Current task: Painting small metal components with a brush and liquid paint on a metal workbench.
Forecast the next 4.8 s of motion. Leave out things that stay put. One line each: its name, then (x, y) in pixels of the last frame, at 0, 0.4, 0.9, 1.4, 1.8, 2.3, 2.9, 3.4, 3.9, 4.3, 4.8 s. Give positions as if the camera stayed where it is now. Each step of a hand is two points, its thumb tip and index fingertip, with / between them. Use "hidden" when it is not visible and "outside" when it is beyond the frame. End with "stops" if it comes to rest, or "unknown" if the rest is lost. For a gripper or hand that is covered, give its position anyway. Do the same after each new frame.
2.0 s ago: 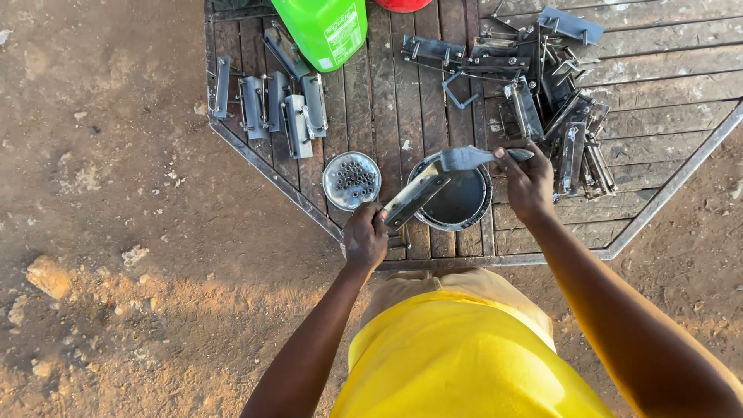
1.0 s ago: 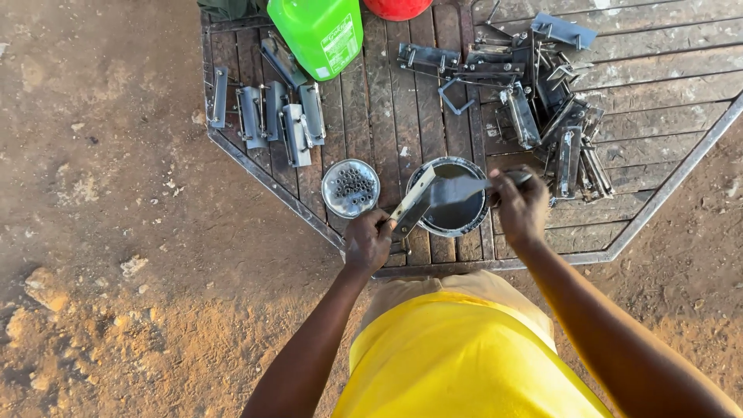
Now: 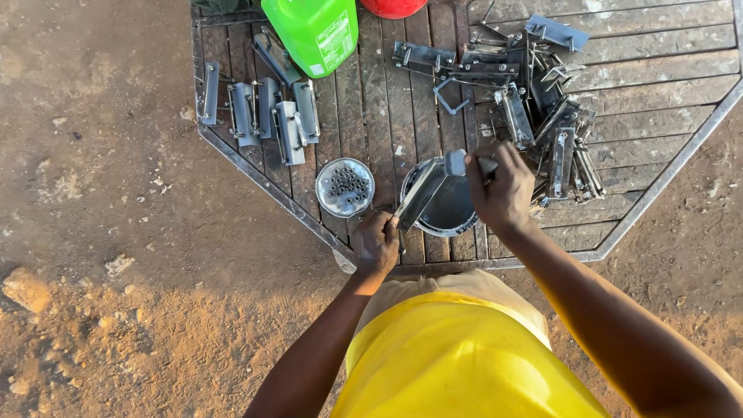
grey paintbrush: (469, 165) (428, 214) (455, 170) (437, 212) (447, 187) (453, 190) (449, 194) (451, 195) (450, 185) (452, 159) (451, 154)
metal angle bracket with holes: (420, 194) (417, 179) stops
left hand: (393, 214)/(394, 223) (397, 202)/(397, 215) (402, 208)/(404, 213) (402, 204)/(404, 211) (402, 206)/(402, 209) (402, 208)/(399, 208) (403, 207)/(399, 210) (404, 208)/(401, 216) stops
right hand: (472, 158)/(475, 160) (428, 218)/(429, 216) (462, 160)/(468, 162) (444, 206)/(449, 214) (451, 187)/(453, 193) (457, 185)/(465, 185) (450, 196)/(454, 195) (454, 206)/(453, 201) (460, 175)/(462, 176) (465, 147)/(463, 150) (461, 139)/(459, 139)

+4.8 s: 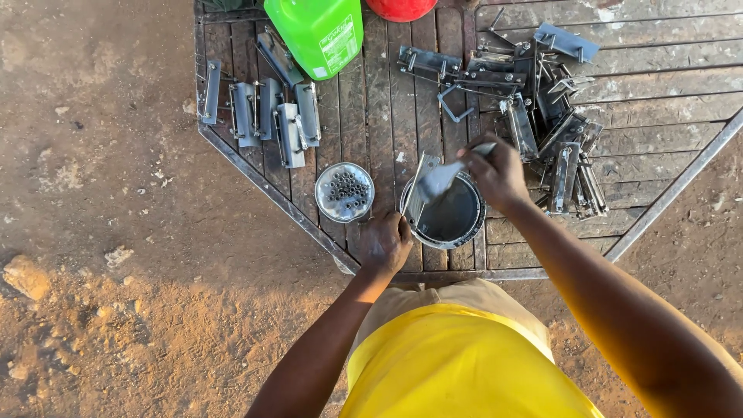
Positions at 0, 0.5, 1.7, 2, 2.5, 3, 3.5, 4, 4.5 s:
grey paintbrush: (454, 170) (462, 183) (492, 174) (470, 209) (467, 215) (519, 191) (474, 214) (475, 218) (488, 191)
metal angle bracket with holes: (420, 188) (420, 190) (416, 189) (426, 184) (438, 190) (432, 198) (436, 202) (443, 203) (434, 205)
right hand: (465, 155)/(463, 155) (474, 173)/(476, 182) (518, 174)/(516, 176) (498, 201)/(493, 201) (467, 230)/(472, 228) (532, 193)/(533, 198) (494, 213)/(490, 212) (502, 228)/(496, 226) (523, 185)/(518, 187)

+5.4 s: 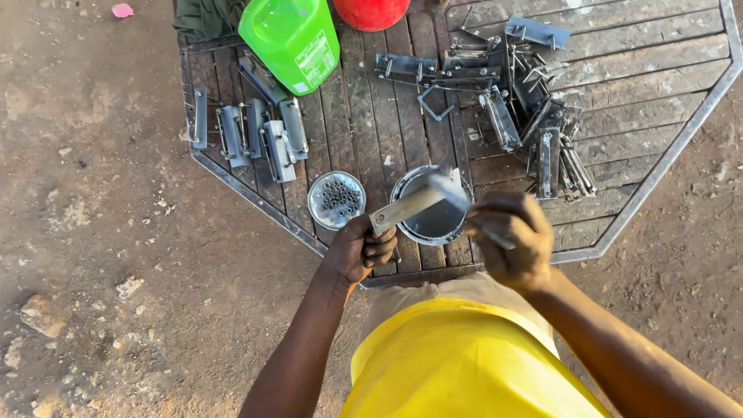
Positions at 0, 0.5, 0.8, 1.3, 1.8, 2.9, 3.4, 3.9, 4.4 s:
grey paintbrush: (467, 207) (446, 196) (447, 191) (433, 232) (479, 182) (487, 170) (494, 162) (474, 180) (512, 173)
metal angle bracket with holes: (414, 202) (389, 196) (387, 203) (389, 199) (390, 195) (396, 203) (402, 198) (405, 196) (407, 202)
left hand: (387, 215)/(372, 232) (369, 220)/(361, 234) (369, 226)/(361, 239) (371, 225)/(366, 236) (371, 230)/(358, 235) (372, 235)/(356, 239) (373, 232)/(358, 236) (383, 217)/(372, 228) (382, 221)/(376, 233)
right hand: (472, 225)/(473, 223) (443, 194)/(451, 192) (443, 187)/(450, 183) (431, 235)/(433, 234) (510, 168)/(506, 176) (517, 151)/(514, 157) (522, 143)/(521, 149) (504, 164)/(501, 168) (540, 160)/(537, 168)

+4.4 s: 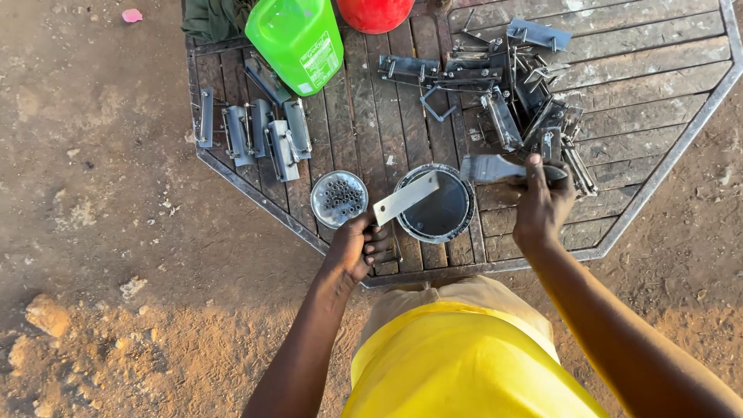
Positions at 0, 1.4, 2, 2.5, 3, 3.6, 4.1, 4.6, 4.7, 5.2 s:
grey paintbrush: (511, 171) (485, 170) (491, 166) (487, 166) (466, 158) (488, 163) (450, 183) (440, 205) (472, 211) (439, 201)
metal angle bracket with holes: (406, 199) (394, 173) (412, 176) (377, 174) (400, 166) (387, 165) (388, 173) (374, 187) (368, 189) (363, 201)
left hand: (382, 217)/(376, 229) (392, 163)/(375, 166) (406, 184)/(408, 172) (367, 171)/(366, 183) (374, 172)/(377, 190) (353, 180)/(360, 196) (354, 189)/(359, 203) (340, 199)/(344, 210) (336, 203)/(341, 214) (333, 214)/(340, 228)
right hand: (538, 158)/(535, 166) (511, 155)/(507, 164) (517, 151)/(514, 160) (519, 150)/(514, 158) (488, 145)/(488, 149) (503, 164)/(499, 171) (458, 194)/(456, 194) (445, 221)/(448, 220) (459, 204)/(460, 204) (441, 192)/(449, 192)

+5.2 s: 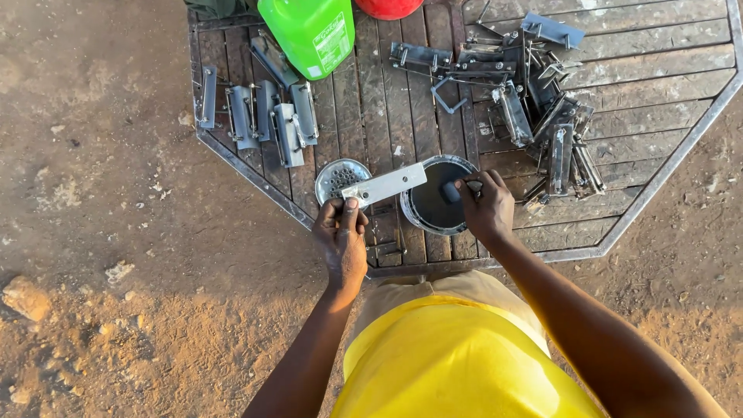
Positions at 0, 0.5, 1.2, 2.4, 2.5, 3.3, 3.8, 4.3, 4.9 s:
grey paintbrush: (456, 190) (461, 193) (498, 175) (507, 158) (491, 163) (487, 160) (498, 159) (519, 150) (522, 155)
metal angle bracket with holes: (384, 186) (388, 188) (410, 179) (440, 170) (436, 167) (437, 170) (426, 176) (417, 179) (414, 178)
left hand: (353, 197)/(360, 213) (359, 200)/(364, 216) (377, 191)/(383, 206) (410, 181)/(417, 197) (410, 181)/(419, 194) (406, 182)/(414, 197) (389, 186)/(398, 207) (379, 194)/(386, 215) (377, 191)/(385, 211)
right hand: (459, 181)/(467, 182) (457, 190)/(466, 188) (527, 166)/(524, 173) (543, 140)/(536, 145) (526, 141)/(520, 146) (515, 137)/(511, 144) (527, 137)/(525, 147) (545, 130)/(542, 139) (559, 135)/(551, 143)

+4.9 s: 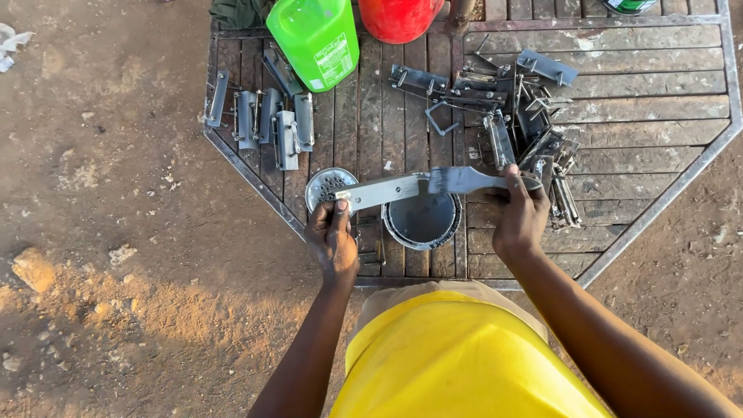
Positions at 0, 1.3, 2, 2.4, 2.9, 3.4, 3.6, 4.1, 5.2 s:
grey paintbrush: (481, 181) (450, 186) (419, 188) (492, 193) (488, 193) (467, 188) (446, 188) (427, 192) (463, 168)
metal angle bracket with holes: (377, 192) (381, 194) (400, 212) (378, 199) (360, 204) (370, 207) (363, 205) (370, 211) (388, 193)
left hand: (341, 200)/(346, 219) (351, 209)/(353, 223) (365, 216)/(367, 224) (357, 213)/(358, 215) (367, 210)/(370, 206) (347, 211)/(352, 190) (335, 209)/(333, 189) (341, 218)/(340, 218) (355, 203)/(354, 201)
right hand: (513, 165)/(508, 173) (482, 168)/(475, 173) (446, 159)/(445, 167) (519, 175)/(519, 183) (515, 178)/(515, 186) (491, 171)/(492, 180) (471, 172)/(472, 178) (447, 179)/(447, 182) (483, 163)/(481, 163)

